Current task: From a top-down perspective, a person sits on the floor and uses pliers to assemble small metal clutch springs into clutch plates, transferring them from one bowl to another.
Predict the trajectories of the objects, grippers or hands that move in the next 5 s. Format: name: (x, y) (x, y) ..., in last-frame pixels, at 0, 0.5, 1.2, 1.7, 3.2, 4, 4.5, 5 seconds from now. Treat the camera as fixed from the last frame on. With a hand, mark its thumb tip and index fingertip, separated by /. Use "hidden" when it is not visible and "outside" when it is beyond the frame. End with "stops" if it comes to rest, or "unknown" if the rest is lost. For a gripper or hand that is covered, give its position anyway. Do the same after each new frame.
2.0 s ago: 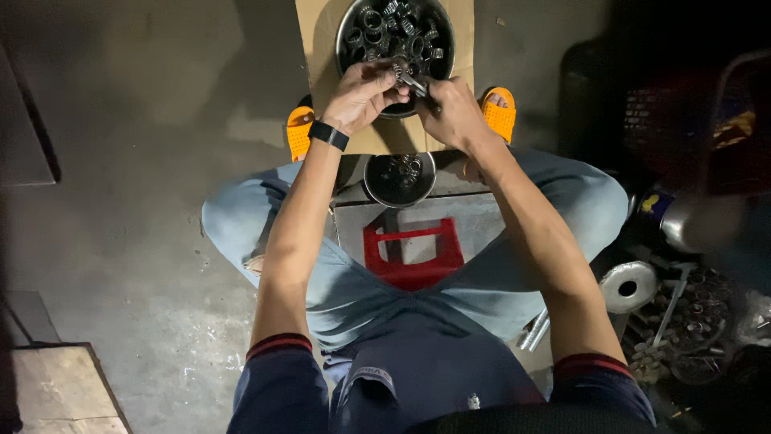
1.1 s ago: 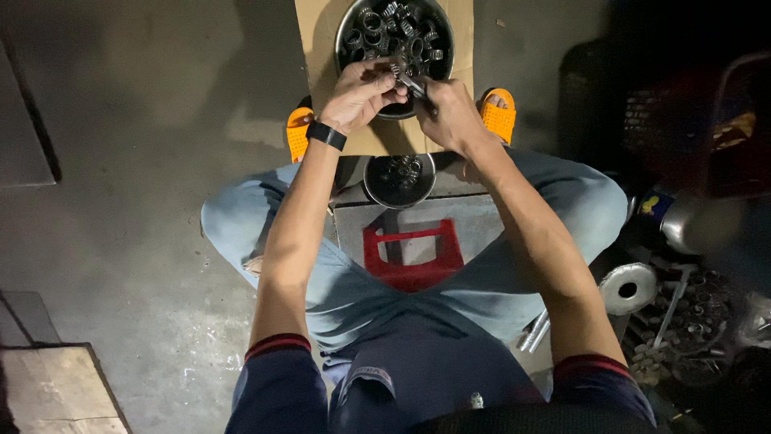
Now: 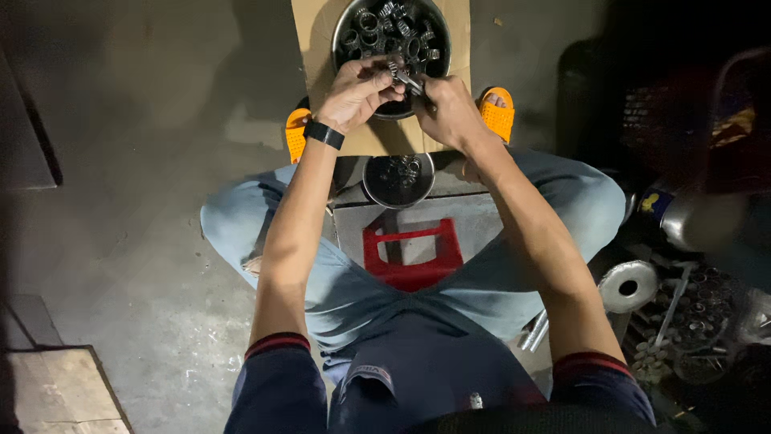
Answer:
metal pliers with dark handles: (416, 89) (417, 89) (416, 88) (415, 89) (418, 90) (416, 87) (417, 91) (476, 64)
small ribbed metal ring: (394, 69) (395, 69) (394, 67) (393, 69) (396, 72) (394, 67) (395, 69) (381, 48)
left hand: (395, 82)/(405, 64) (396, 83)/(405, 65) (397, 79)/(401, 73) (396, 80)/(400, 75) (396, 78)/(402, 66) (398, 79)/(404, 64) (397, 75)/(402, 72) (406, 52)/(399, 34)
right hand: (421, 107)/(422, 108) (419, 105)/(419, 113) (427, 106)/(425, 112) (425, 107)/(425, 115) (425, 105)/(422, 113) (424, 100)/(421, 106) (422, 108)/(422, 120) (478, 92)/(484, 97)

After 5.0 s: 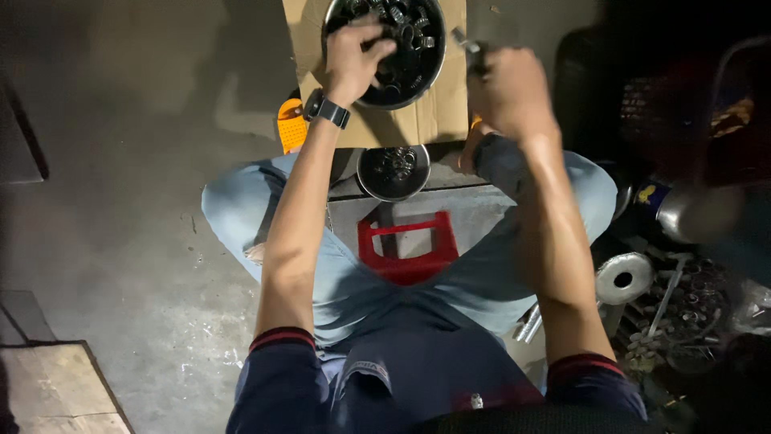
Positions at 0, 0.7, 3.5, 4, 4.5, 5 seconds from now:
metal pliers with dark handles: (473, 53) (529, 30) hidden hidden hidden hidden
white cigarette: (476, 401) (476, 401) hidden outside hidden hidden
left hand: (401, 40)/(394, 21) (385, 32)/(380, 23) (372, 88)/(363, 95) (375, 94)/(368, 97) (374, 101)/(367, 97) (410, 205)/(409, 195)
right hand: (475, 82)/(482, 87) (514, 51)/(534, 74) unknown

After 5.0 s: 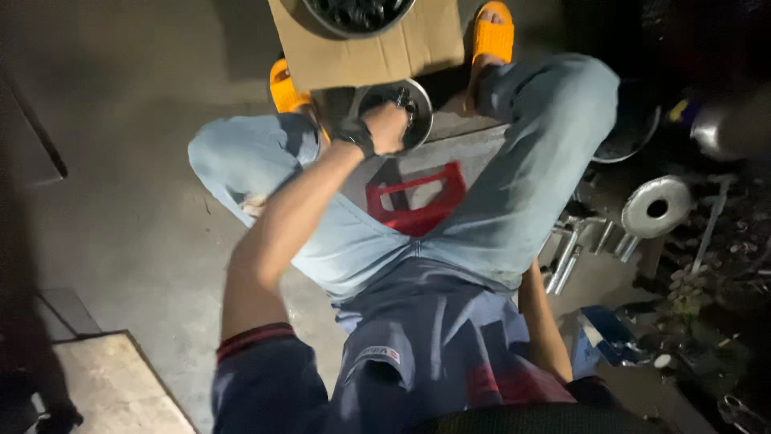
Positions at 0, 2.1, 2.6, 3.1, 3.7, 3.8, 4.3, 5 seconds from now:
left hand: (406, 147)/(404, 137) (380, 30)/(376, 29) outside outside outside outside outside outside
right hand: (515, 231)/(515, 237) (534, 206)/(532, 203) (681, 153)/(770, 152) unknown

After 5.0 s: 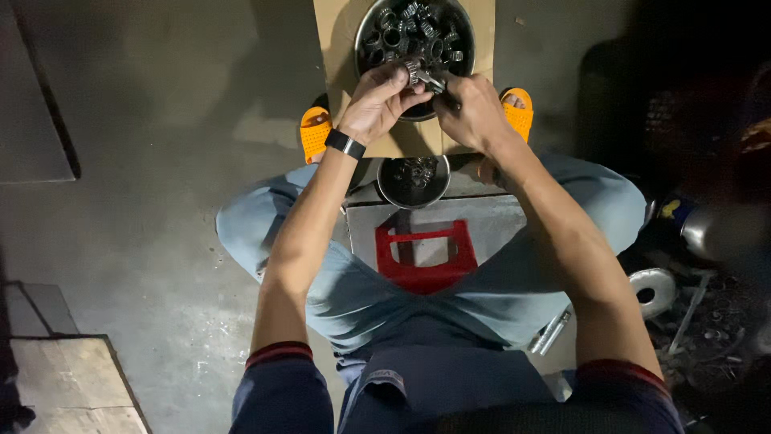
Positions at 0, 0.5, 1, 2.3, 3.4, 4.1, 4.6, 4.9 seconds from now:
left hand: (405, 79)/(413, 79) (412, 78)/(418, 76) (413, 82)/(417, 75) (413, 84)/(424, 67) (413, 79)/(421, 68) (416, 75)/(424, 71) (420, 75)/(423, 71) (417, 79)/(429, 62)
right hand: (445, 108)/(446, 110) (453, 99)/(449, 92) (453, 99)/(450, 106) (439, 106)/(435, 107) (438, 103)/(443, 113) (447, 101)/(450, 112) (444, 95)/(447, 97) (443, 102)/(450, 109)

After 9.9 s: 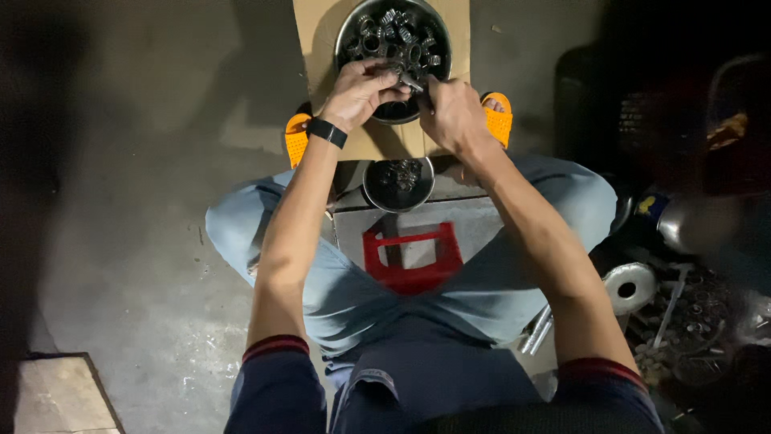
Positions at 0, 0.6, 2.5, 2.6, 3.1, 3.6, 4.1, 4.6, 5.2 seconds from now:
metal pliers with dark handles: (419, 88) (420, 90) hidden (555, 70) (544, 67) (533, 64) (491, 67) (419, 85) (419, 83)
small ribbed metal ring: hidden hidden hidden hidden hidden hidden (369, 80) (388, 71) (389, 74)

